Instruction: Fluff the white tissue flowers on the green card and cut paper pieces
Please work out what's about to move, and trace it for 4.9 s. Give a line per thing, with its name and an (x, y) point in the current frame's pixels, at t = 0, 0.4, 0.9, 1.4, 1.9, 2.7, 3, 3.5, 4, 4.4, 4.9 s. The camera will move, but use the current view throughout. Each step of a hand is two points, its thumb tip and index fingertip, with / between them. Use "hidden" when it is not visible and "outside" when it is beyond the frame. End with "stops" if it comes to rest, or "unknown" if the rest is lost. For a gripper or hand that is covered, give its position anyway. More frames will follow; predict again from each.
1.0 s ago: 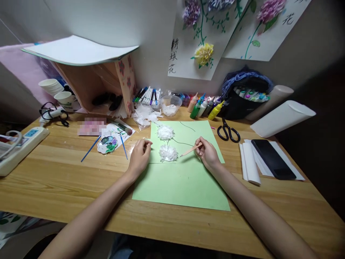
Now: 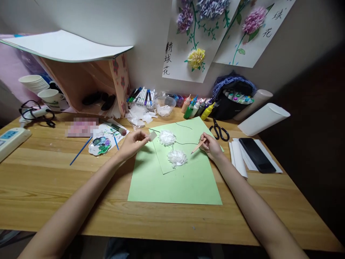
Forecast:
slim tan craft tool: (198, 146) (193, 150) (187, 147) (182, 144) (172, 155) (169, 165) (168, 164) (166, 160) (166, 160) (165, 160) (161, 148)
small white tissue piece: (153, 135) (166, 168) (168, 174) (159, 156) (158, 156) (159, 159) (158, 157) (158, 156) (159, 155) (159, 156) hidden
left hand: (151, 138)/(148, 139) (164, 169)/(163, 172) (163, 174)/(164, 178) (156, 157)/(156, 158) (154, 155)/(154, 156) (155, 158)/(156, 159) (155, 154)/(156, 155) (155, 154)/(156, 154) (156, 154)/(156, 154) (156, 154)/(156, 154) (148, 146)/(149, 150)
right hand: (203, 133)/(202, 140) (198, 137)/(197, 145) (199, 137)/(195, 144) (197, 132)/(191, 140) (184, 151)/(178, 157) (180, 173)/(173, 175) (176, 172)/(171, 174) (171, 166)/(167, 168) (171, 166)/(167, 167) (170, 165)/(166, 166) (163, 138)/(163, 146)

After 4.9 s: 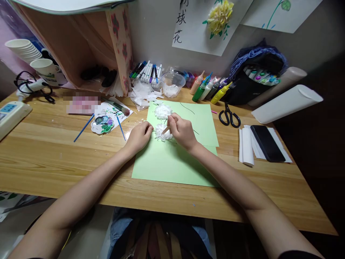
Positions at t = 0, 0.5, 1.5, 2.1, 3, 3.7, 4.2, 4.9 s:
slim tan craft tool: (167, 129) (169, 128) (169, 141) (164, 129) (193, 126) (195, 127) (171, 141) (168, 139)
small white tissue piece: hidden hidden hidden hidden (154, 105) (163, 138) (161, 146) (160, 142)
left hand: (152, 128)/(152, 131) (152, 129)/(153, 133) (153, 129)/(154, 132) (153, 129)/(154, 132) (151, 107)/(153, 106) (163, 138)/(161, 140) (160, 149)/(158, 150) (159, 145)/(158, 145)
right hand: (169, 118)/(169, 127) (175, 112)/(172, 123) (172, 143)/(169, 145) (165, 117)/(165, 125) (204, 113)/(201, 122) (209, 112)/(203, 122) (182, 141)/(177, 146) (178, 142)/(173, 144)

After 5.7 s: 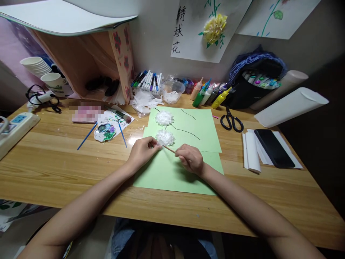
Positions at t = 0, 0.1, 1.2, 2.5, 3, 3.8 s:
slim tan craft tool: (171, 150) (171, 149) (167, 138) hidden (184, 131) (192, 132)
left hand: (161, 146)/(158, 147) (161, 146)/(158, 146) (159, 143)/(157, 141) (152, 138)/(156, 136) (151, 139)/(156, 136) (156, 100)/(155, 99)
right hand: (179, 156)/(175, 158) (178, 154)/(174, 157) (173, 127)/(172, 136) (159, 119)/(161, 126) (197, 116)/(193, 126) (205, 119)/(200, 127)

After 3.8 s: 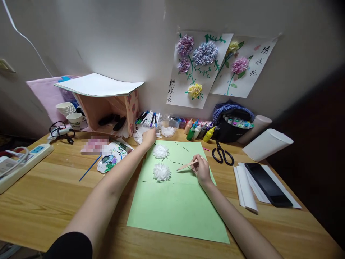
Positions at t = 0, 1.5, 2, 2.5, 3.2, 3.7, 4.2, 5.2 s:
slim tan craft tool: (187, 165) (184, 157) (185, 165) (173, 181) (170, 178) (165, 172) (171, 174) (165, 180)
small white tissue piece: hidden (166, 190) (164, 186) (164, 181) (160, 178) hidden hidden hidden
left hand: (156, 134)/(155, 133) (164, 187)/(165, 186) (162, 185)/(166, 185) (161, 180)/(165, 179) (151, 169)/(153, 167) (151, 171)/(153, 170) stops
right hand: (197, 154)/(194, 161) (175, 175)/(179, 174) (198, 173)/(188, 172) (186, 181)/(181, 188) (179, 181)/(174, 187) (169, 163)/(169, 172) (181, 166)/(176, 176) (169, 182)/(166, 187)

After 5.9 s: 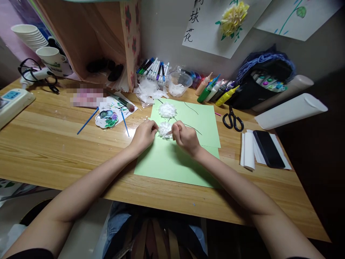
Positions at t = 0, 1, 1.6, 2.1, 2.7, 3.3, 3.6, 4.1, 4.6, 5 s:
slim tan craft tool: (170, 132) (191, 126) (191, 126) (193, 126) (176, 135) (178, 142) (173, 141) (170, 138) (169, 129) (167, 134)
small white tissue piece: hidden hidden (148, 99) (166, 141) (164, 144) (163, 138) (162, 136) (160, 134) hidden hidden
left hand: (155, 130)/(158, 131) (151, 110)/(152, 110) (149, 100)/(146, 100) (165, 142)/(165, 142) (164, 143)/(165, 144) (163, 136)/(161, 137) (163, 135)/(160, 136) (159, 128)/(157, 132) (154, 127)/(156, 131) (154, 127)/(156, 131)
right hand: (174, 126)/(172, 134) (208, 114)/(202, 122) (208, 115)/(201, 122) (211, 115)/(202, 124) (189, 134)/(181, 140) (191, 144)/(183, 149) (181, 149)/(175, 151) (176, 141)/(172, 146) (175, 118)/(173, 129) (176, 127)/(172, 137)

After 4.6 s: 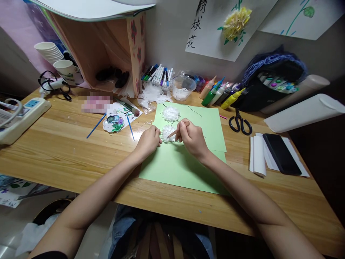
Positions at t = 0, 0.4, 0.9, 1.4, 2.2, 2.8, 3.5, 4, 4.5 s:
slim tan craft tool: (173, 133) (171, 138) (171, 137) (169, 135) (174, 138) (172, 133) (203, 132) stops
left hand: (159, 131)/(160, 135) (159, 131)/(160, 135) (159, 131)/(161, 136) (161, 132)/(160, 136) (164, 136)/(161, 135) (163, 134)/(161, 135) (155, 100)/(155, 98) (153, 96)/(153, 98) (151, 95)/(151, 96)
right hand: (179, 123)/(177, 133) (180, 131)/(177, 141) (179, 132)/(176, 140) (171, 124)/(172, 133) (185, 134)/(179, 141) (178, 118)/(176, 129) (218, 124)/(214, 130) stops

